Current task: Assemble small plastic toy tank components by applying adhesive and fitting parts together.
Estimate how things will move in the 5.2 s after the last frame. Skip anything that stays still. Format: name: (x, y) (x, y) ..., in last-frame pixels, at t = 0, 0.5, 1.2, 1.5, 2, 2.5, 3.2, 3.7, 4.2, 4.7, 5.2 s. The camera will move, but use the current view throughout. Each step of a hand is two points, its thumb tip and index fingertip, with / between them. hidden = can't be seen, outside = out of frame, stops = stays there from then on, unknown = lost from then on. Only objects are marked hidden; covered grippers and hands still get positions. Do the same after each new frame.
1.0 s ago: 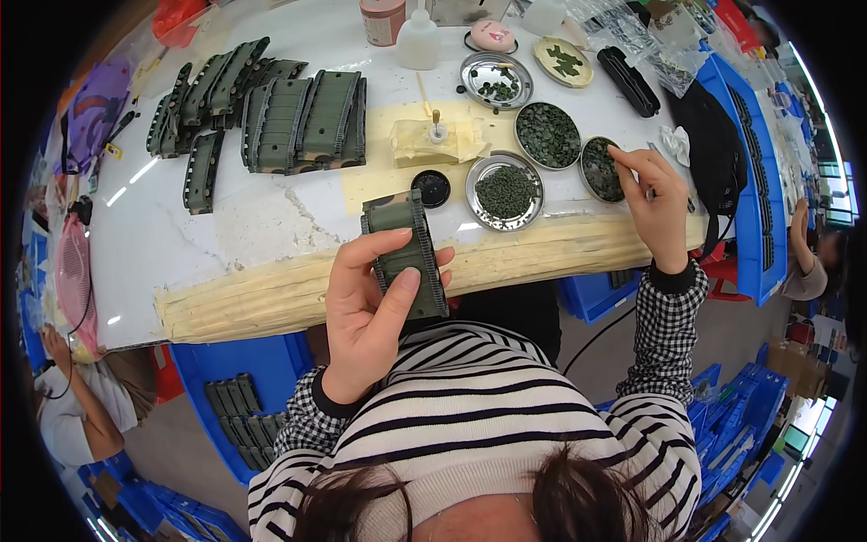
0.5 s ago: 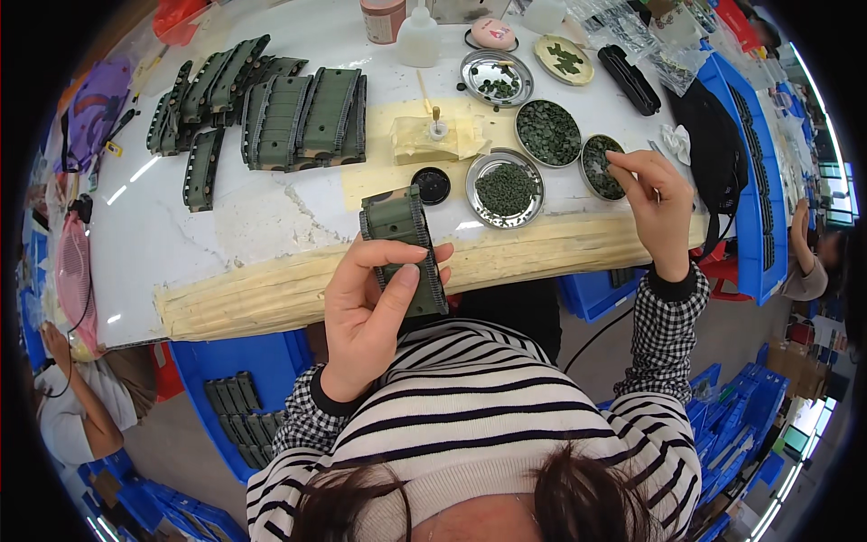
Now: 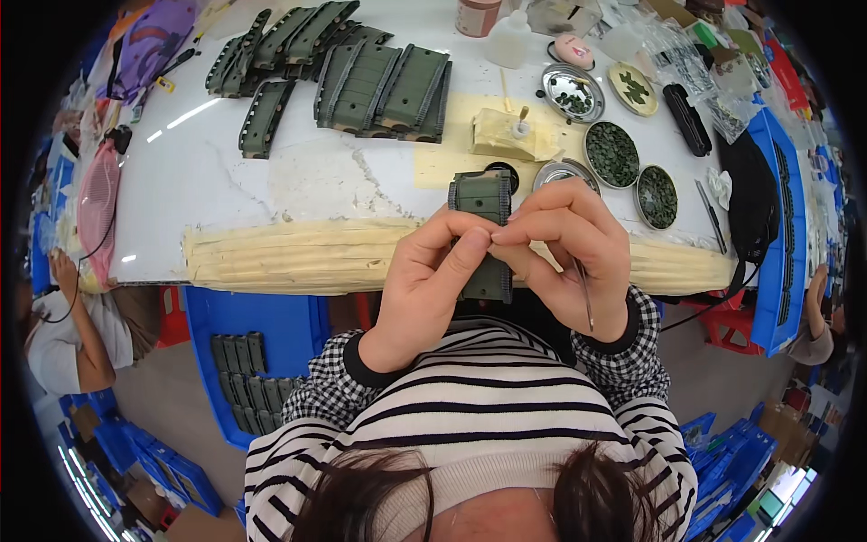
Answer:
green camouflage toy tank hull: (482, 233) (454, 224) (473, 240) (469, 247) (470, 249) (471, 256) (449, 221) (455, 239) stops
metal tweezers: (585, 291) (548, 320) (546, 286) (534, 288) (542, 298) (550, 300) (605, 220) (559, 293) (550, 293) (522, 330) (622, 191)
left hand: (479, 236)/(503, 240) (465, 234)/(473, 249) (482, 258)/(449, 173) (482, 260)/(469, 182) (480, 262)/(469, 185) (477, 266)/(473, 189) (459, 245)/(453, 183) (400, 206)/(476, 194) (398, 220)/(469, 207) (430, 241)/(483, 207) (389, 196)/(475, 197)
right hand: (501, 249)/(505, 230) (495, 257)/(489, 230) (509, 219)/(509, 203) (510, 228)/(495, 194) (507, 230)/(493, 202) (501, 230)/(492, 206) (541, 181)/(536, 156) (498, 236)/(493, 204) (489, 238)/(486, 209) (470, 266)/(458, 233) (549, 150)/(550, 112)

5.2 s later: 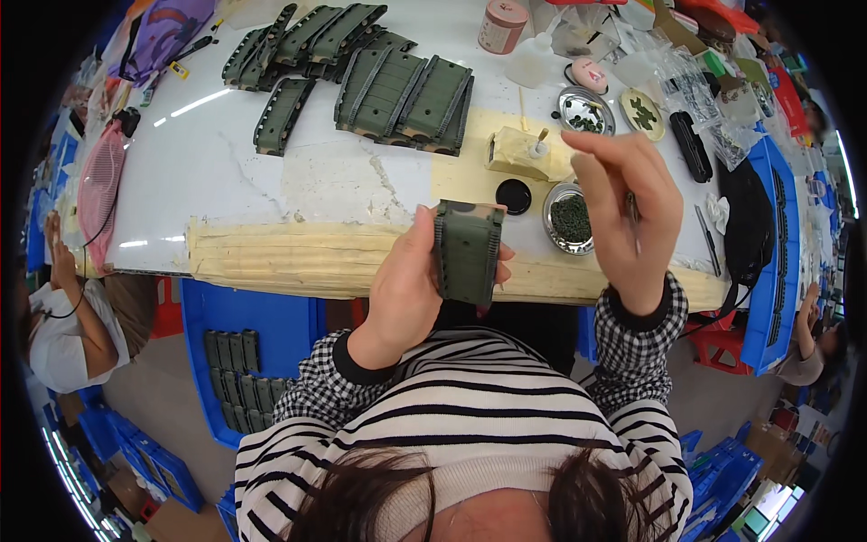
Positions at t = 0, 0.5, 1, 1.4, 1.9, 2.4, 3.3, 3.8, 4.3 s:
green camouflage toy tank hull: (469, 252) (464, 264) (476, 274) (476, 276) (464, 244) (465, 250) (466, 230) (438, 228) (242, 206)
metal tweezers: (634, 217) (632, 177) (627, 225) (626, 226) (604, 188) (619, 247) (631, 195) (597, 203) (705, 228)
thin glue applicator needle: (540, 138) (561, 138) (536, 194) (532, 195) (554, 146) (537, 201) (563, 144) (536, 139) (536, 139)
left hand: (411, 204)/(491, 211) (426, 203)/(485, 214) (442, 210)/(501, 228) (443, 211)/(502, 229) (414, 202)/(472, 183) (488, 260)/(456, 179) (446, 232)/(461, 191) (388, 208)/(446, 190) (263, 201)/(238, 188)
right hand: (568, 173)/(574, 137) (585, 135)/(585, 124) (557, 183)/(543, 178) (553, 182)/(542, 180) (569, 145)/(570, 141) (555, 194)/(543, 188) (581, 136)/(581, 138) (558, 167)/(571, 136) (718, 250)/(718, 245)

